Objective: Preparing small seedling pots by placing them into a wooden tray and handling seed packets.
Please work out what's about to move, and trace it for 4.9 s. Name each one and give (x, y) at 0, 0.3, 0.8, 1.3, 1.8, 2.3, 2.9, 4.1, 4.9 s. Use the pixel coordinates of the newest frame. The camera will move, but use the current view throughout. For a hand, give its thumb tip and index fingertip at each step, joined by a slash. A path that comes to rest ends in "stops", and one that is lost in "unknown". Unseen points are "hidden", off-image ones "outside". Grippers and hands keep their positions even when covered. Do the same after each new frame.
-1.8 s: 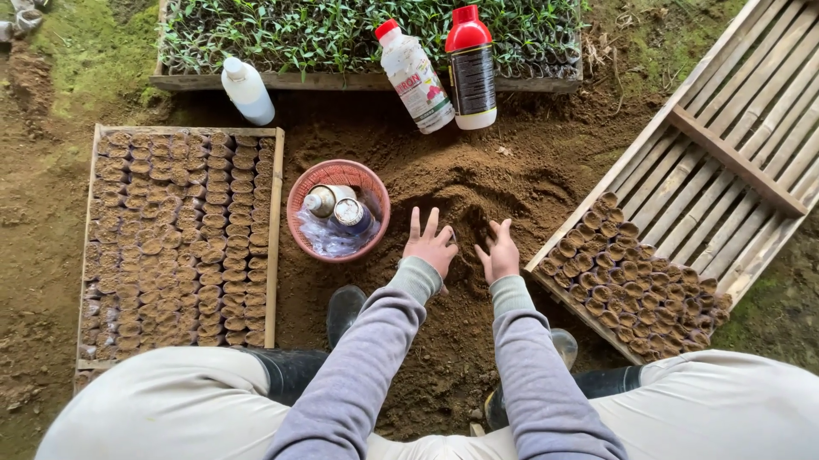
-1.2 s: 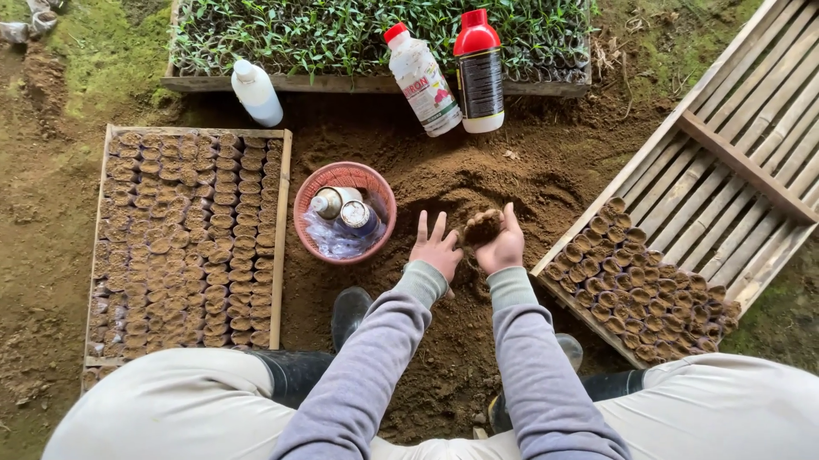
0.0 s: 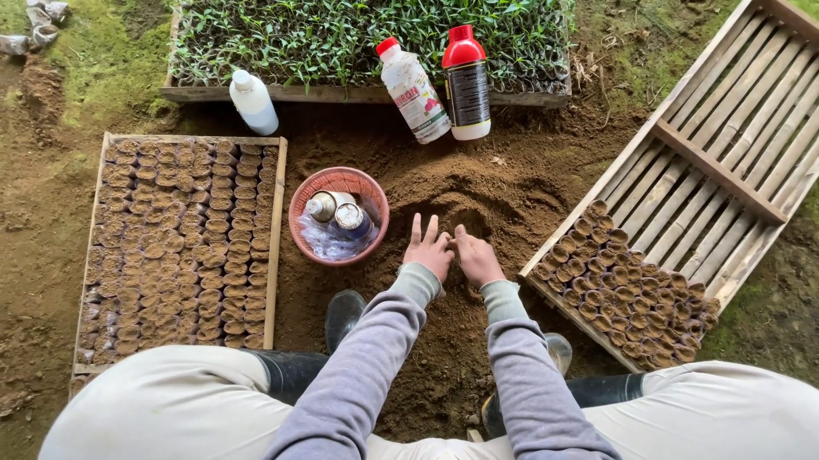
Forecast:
small plastic seedling bag: hidden (449, 242) (457, 242) (454, 250) (444, 265) (438, 257) (438, 261) (426, 248) (427, 254)
left hand: (444, 265)/(450, 256) (444, 260)/(449, 254) (455, 265)/(454, 261) (420, 228)/(438, 235) (425, 239)/(443, 250) (423, 235)/(447, 245) (425, 234)/(449, 248) (396, 223)/(435, 237) (400, 230)/(438, 245)
right hand: (458, 225)/(446, 244) (461, 267)/(454, 232) (455, 257)/(449, 233) (437, 270)/(441, 242) (443, 284)/(439, 254) (446, 280)/(447, 269) (436, 290)/(431, 264) (486, 246)/(472, 251) (500, 208)/(487, 225)

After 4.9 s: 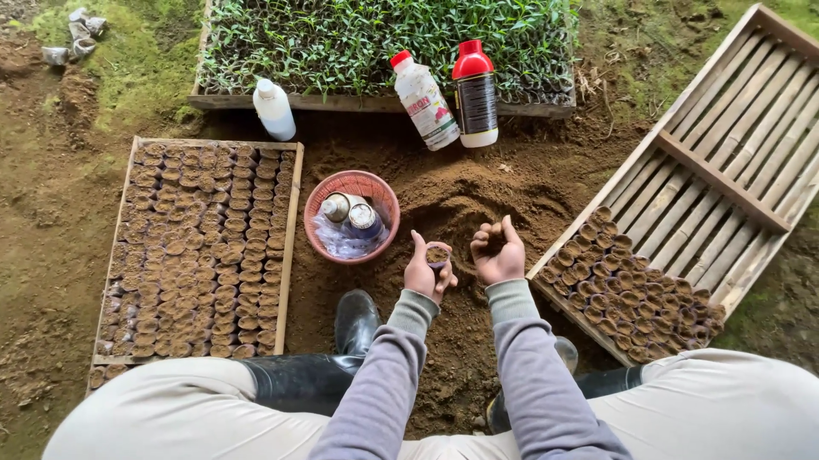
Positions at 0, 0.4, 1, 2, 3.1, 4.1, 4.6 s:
small plastic seedling bag: (438, 257) (455, 264) (469, 266) stops
left hand: (412, 233)/(449, 248) (431, 235)/(467, 254) (446, 235)/(480, 258) (449, 234)/(480, 263) (441, 233)/(479, 254) (446, 231)/(480, 258) (447, 229)/(476, 268)
right hand: (508, 214)/(496, 231) (530, 211)/(513, 216) (538, 207)/(507, 245) (537, 213)/(500, 252) (538, 201)/(511, 237) (452, 270)/(450, 237) (458, 262)/(454, 253)

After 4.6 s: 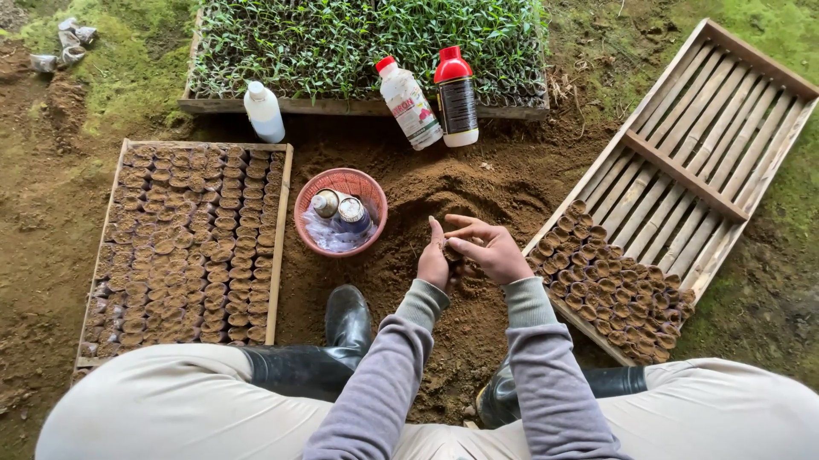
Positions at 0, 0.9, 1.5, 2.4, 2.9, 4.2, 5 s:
small plastic seedling bag: (452, 250) (446, 237) (444, 237) (446, 236) (441, 238) (505, 259) (612, 226)
left hand: (436, 215)/(464, 251) (427, 214)/(453, 215) (424, 213)/(449, 219) (427, 207)/(451, 225) (424, 207)/(446, 230) (499, 296)/(487, 292) (565, 378)/(551, 387)
right hand: (447, 245)/(442, 237) (440, 235)/(445, 229) (447, 232)/(453, 218) (444, 242)/(450, 224) (440, 250)/(442, 221) (500, 270)/(504, 254) (608, 229)/(612, 222)

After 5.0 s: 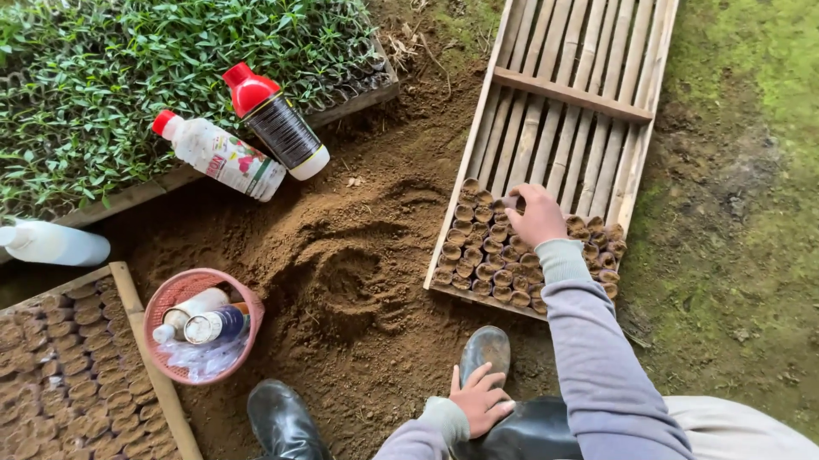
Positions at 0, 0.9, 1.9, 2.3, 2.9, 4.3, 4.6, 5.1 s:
left hand: (512, 402)/(507, 405) (514, 402)/(508, 408) (513, 401)/(508, 410) (514, 402)/(508, 409) (513, 401)/(508, 408) (329, 302)/(326, 299) (306, 283)/(315, 276) (331, 321)/(332, 322)
right hand: (507, 208)/(510, 197) (524, 207)/(523, 197) (512, 207)/(512, 199) (512, 209)/(510, 201) (518, 205)/(519, 196) (370, 290)/(384, 279) (354, 259)/(355, 250) (376, 308)/(388, 285)

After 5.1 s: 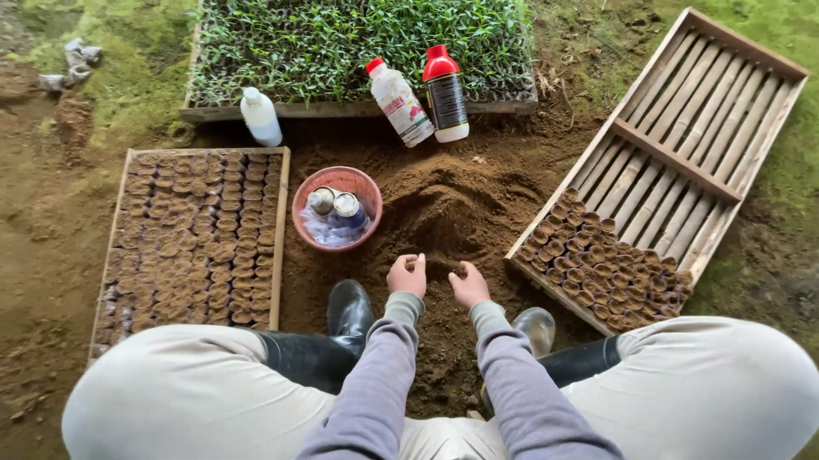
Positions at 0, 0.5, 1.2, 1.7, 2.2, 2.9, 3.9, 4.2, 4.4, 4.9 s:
small plastic seedling bag: hidden hidden hidden (435, 222) (443, 225) (447, 232) (457, 236) stops
left hand: (421, 255)/(418, 260) (382, 249)/(362, 241) (379, 236)/(373, 224) (433, 228)/(425, 222) (450, 236)/(438, 218) (454, 252)/(443, 237) (471, 290)/(465, 247) (471, 294)/(467, 253) stops
right hand: (447, 272)/(460, 262) (435, 304)/(448, 279) (434, 292)/(448, 273) (461, 217)/(444, 229) (449, 223)/(445, 226) (459, 221)/(454, 230) (465, 216)/(463, 232) (468, 213)/(459, 229) (464, 218)/(462, 230) (462, 219)/(460, 235)

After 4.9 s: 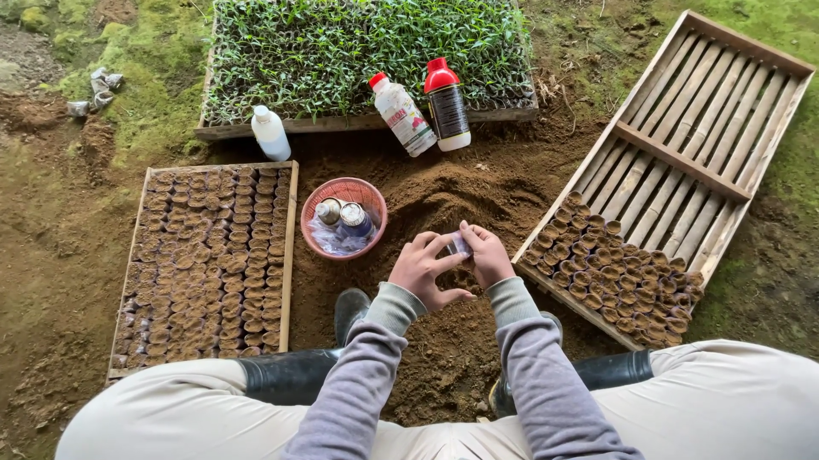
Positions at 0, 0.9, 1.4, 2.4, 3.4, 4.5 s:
small plastic seedling bag: (459, 244) (457, 245) (453, 249) (440, 243) (430, 232) hidden
left hand: (470, 296)/(465, 258) (472, 309)/(461, 255) (469, 314)/(459, 257) (460, 306)/(446, 255) (450, 284)/(435, 243) (454, 265)/(462, 251)
right hand: (462, 222)/(461, 238) (462, 227)/(452, 242) (459, 231)/(452, 243) (476, 235)/(463, 239) (446, 227)/(453, 212) (496, 183)/(476, 210)

